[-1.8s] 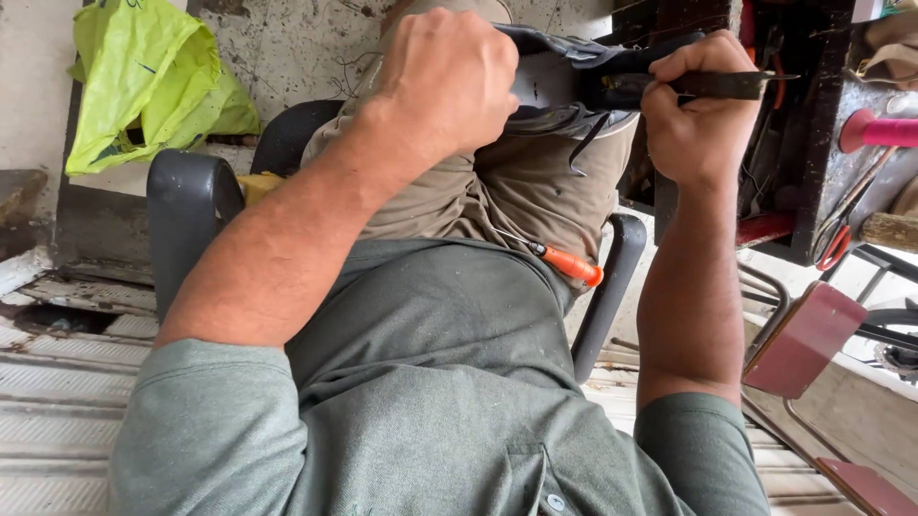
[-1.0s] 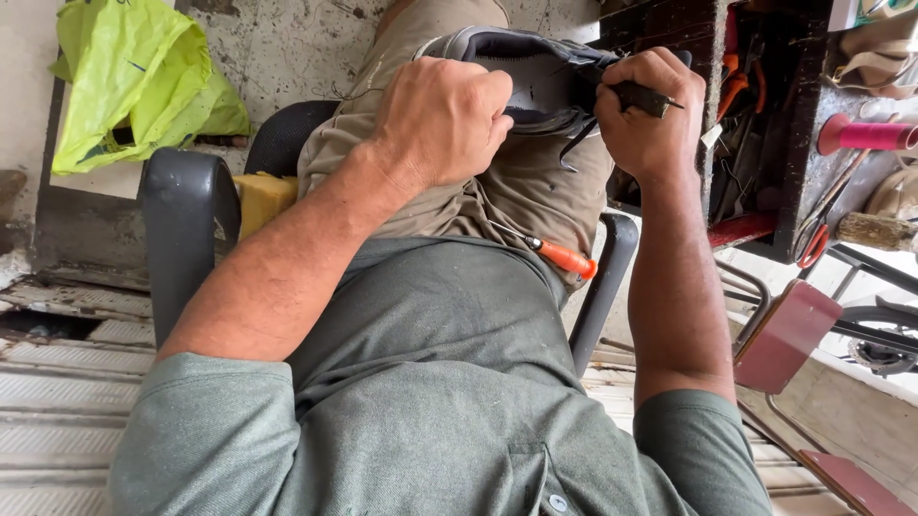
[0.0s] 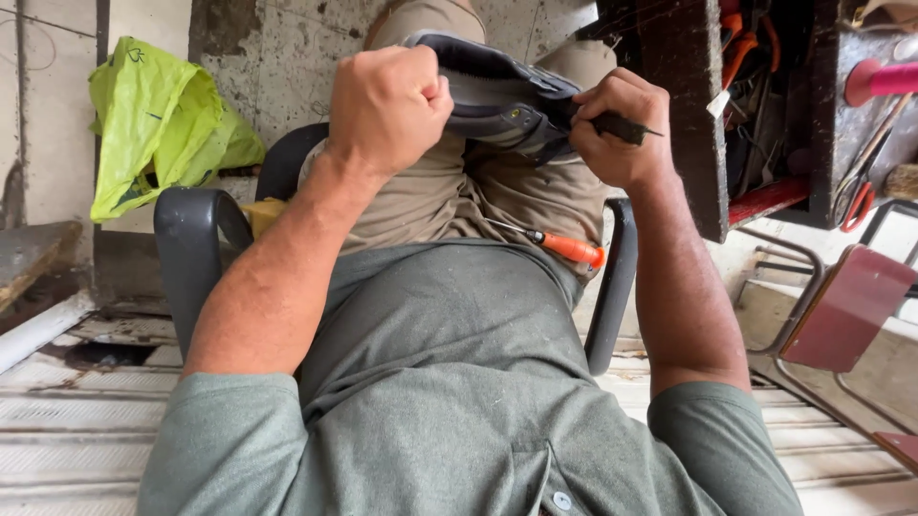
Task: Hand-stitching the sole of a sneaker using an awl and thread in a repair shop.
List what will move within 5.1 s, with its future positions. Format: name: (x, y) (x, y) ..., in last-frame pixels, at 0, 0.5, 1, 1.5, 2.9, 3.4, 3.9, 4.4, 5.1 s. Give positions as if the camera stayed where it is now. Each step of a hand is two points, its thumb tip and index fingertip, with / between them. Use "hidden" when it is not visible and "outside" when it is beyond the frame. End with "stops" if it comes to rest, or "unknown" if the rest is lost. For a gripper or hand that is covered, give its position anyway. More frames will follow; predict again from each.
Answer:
gray striped sneaker: (495, 97) (560, 121) (574, 122) (555, 63) outside (535, 8) (528, 12) (503, 58) outside
flat dark cobbler's knife: (614, 125) (708, 205) hidden hidden (840, 167) stops
left hand: (428, 76)/(413, 109) (376, 52)/(337, 21) (419, 158)/(453, 109) (456, 96)/(415, 90) (512, 54)/outside (467, 32)/outside (489, 41)/(490, 21) (463, 57)/(468, 39) outside
right hand: (585, 122)/(585, 127) (703, 195)/(705, 209) (801, 201)/(842, 174) (781, 165)/(773, 162) outside (534, 33)/outside (521, 59)/(548, 3) (537, 113)/(529, 69) (566, 109)/(581, 45)

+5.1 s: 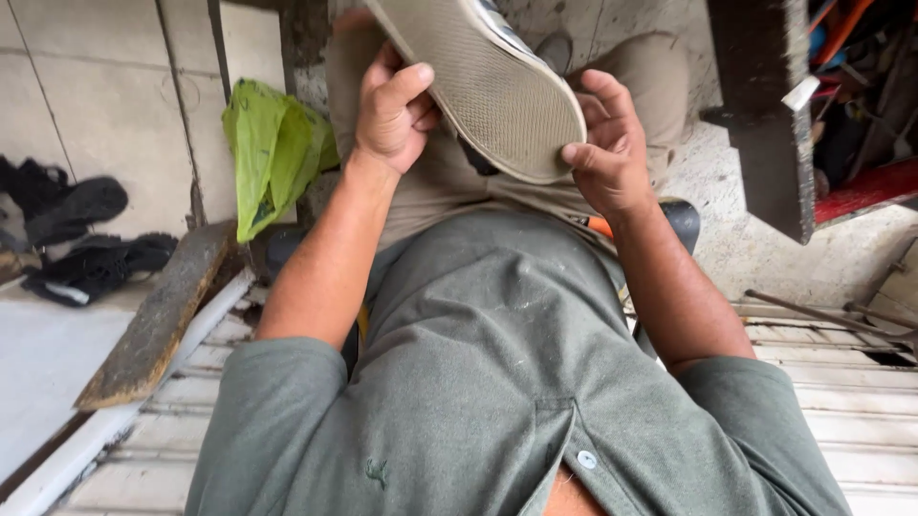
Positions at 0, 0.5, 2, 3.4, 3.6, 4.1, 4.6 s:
gray striped sneaker: (480, 79) (512, 18) (524, 112) (578, 153) (551, 134) (424, 138) (375, 145)
left hand: (426, 72)/(421, 46) (449, 79)/(440, 73) (544, 75)/(540, 32) (577, 153)/(583, 91) (538, 171)/outside (434, 172)/(400, 59) (396, 150)/(344, 76)
right hand: (567, 152)/(589, 79) (657, 98)/outside (563, 124)/(565, 75) (630, 145)/(575, 57) (529, 168)/(544, 115) (621, 187)/(654, 74) outside

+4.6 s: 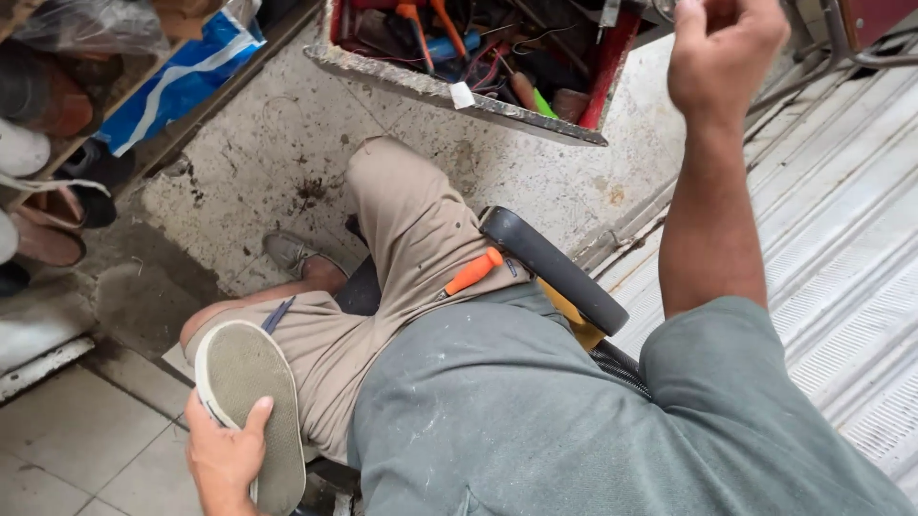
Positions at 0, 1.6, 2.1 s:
right hand: outside/(695, 22) (513, 80)/(516, 72) (461, 272)/(456, 272)

